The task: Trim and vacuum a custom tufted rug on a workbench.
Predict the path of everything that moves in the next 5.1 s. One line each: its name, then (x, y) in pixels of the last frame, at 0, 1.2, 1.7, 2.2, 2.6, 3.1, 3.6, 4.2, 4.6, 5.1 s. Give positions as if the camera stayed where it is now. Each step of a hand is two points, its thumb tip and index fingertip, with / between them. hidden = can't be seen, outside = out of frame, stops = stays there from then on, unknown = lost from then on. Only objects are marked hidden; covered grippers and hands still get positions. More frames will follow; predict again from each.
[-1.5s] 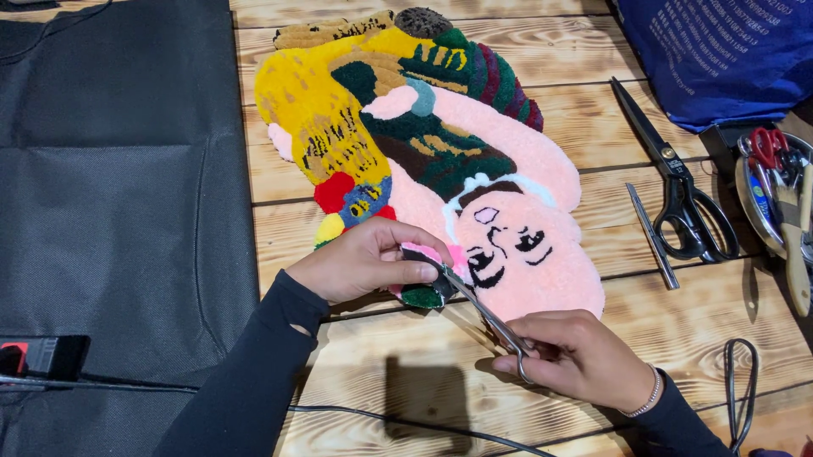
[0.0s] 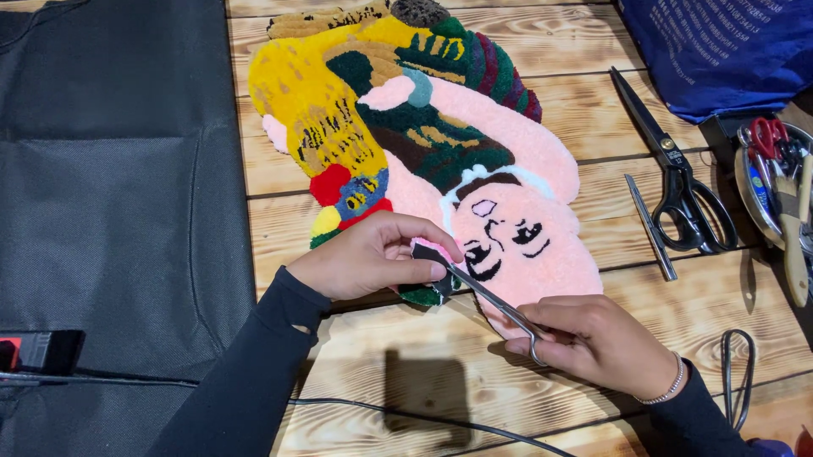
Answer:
small silver scissors: (495, 302) (492, 300) (492, 298) (491, 295) (490, 291) stops
right hand: (534, 349)/(514, 314) (526, 353)/(516, 319) (540, 348)/(526, 312) (536, 345)/(522, 309) (530, 340)/(521, 308) (529, 338)/(524, 306) (520, 333)/(519, 307) (528, 340)/(521, 305) (532, 342)/(521, 307) (524, 340)/(515, 309)

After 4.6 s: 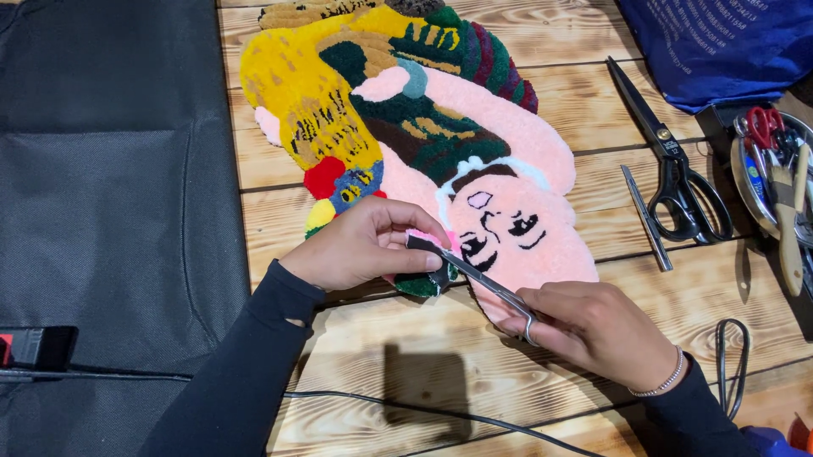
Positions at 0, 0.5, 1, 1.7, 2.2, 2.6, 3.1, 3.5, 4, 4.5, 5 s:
right hand: (529, 334)/(519, 299) (522, 332)/(513, 301) (523, 332)/(514, 298) (517, 325)/(514, 292) (516, 322)/(508, 295) (525, 330)/(514, 296) (521, 327)/(512, 298) (524, 326)/(513, 294) (527, 331)/(514, 295) (530, 327)/(520, 291) (520, 318)/(518, 288)

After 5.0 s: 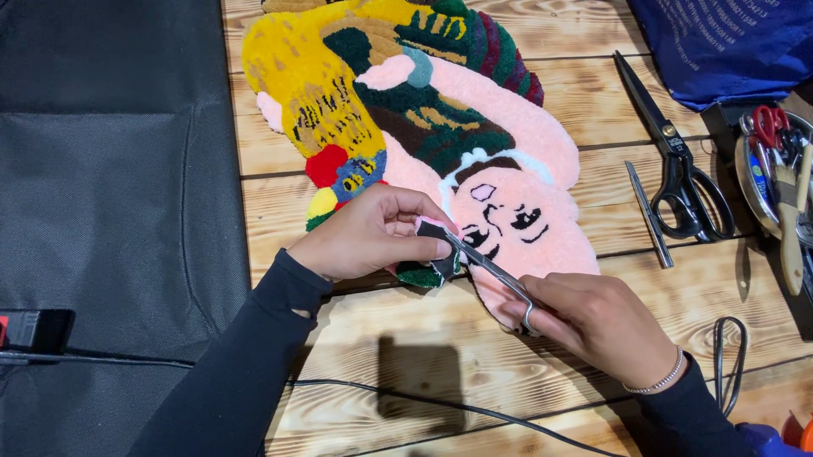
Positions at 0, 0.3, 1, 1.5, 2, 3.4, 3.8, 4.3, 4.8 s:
right hand: (524, 316)/(523, 286) (524, 320)/(517, 295) (524, 317)/(519, 289) (522, 321)/(516, 289) (521, 324)/(512, 293) (532, 322)/(524, 290) (535, 326)/(527, 290) (533, 326)/(522, 297) (541, 330)/(527, 295)

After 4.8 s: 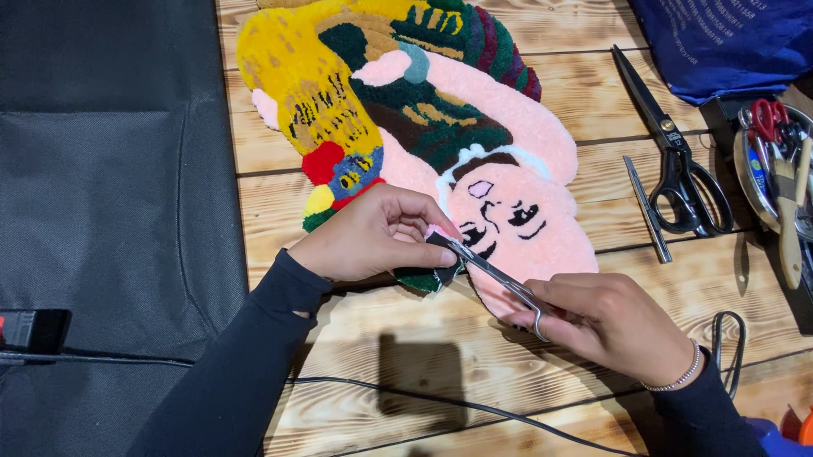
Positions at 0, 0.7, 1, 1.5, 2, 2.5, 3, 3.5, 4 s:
left hand: (446, 262)/(456, 245) (448, 257)/(464, 231) (448, 256)/(458, 239) (450, 260)/(453, 247) stops

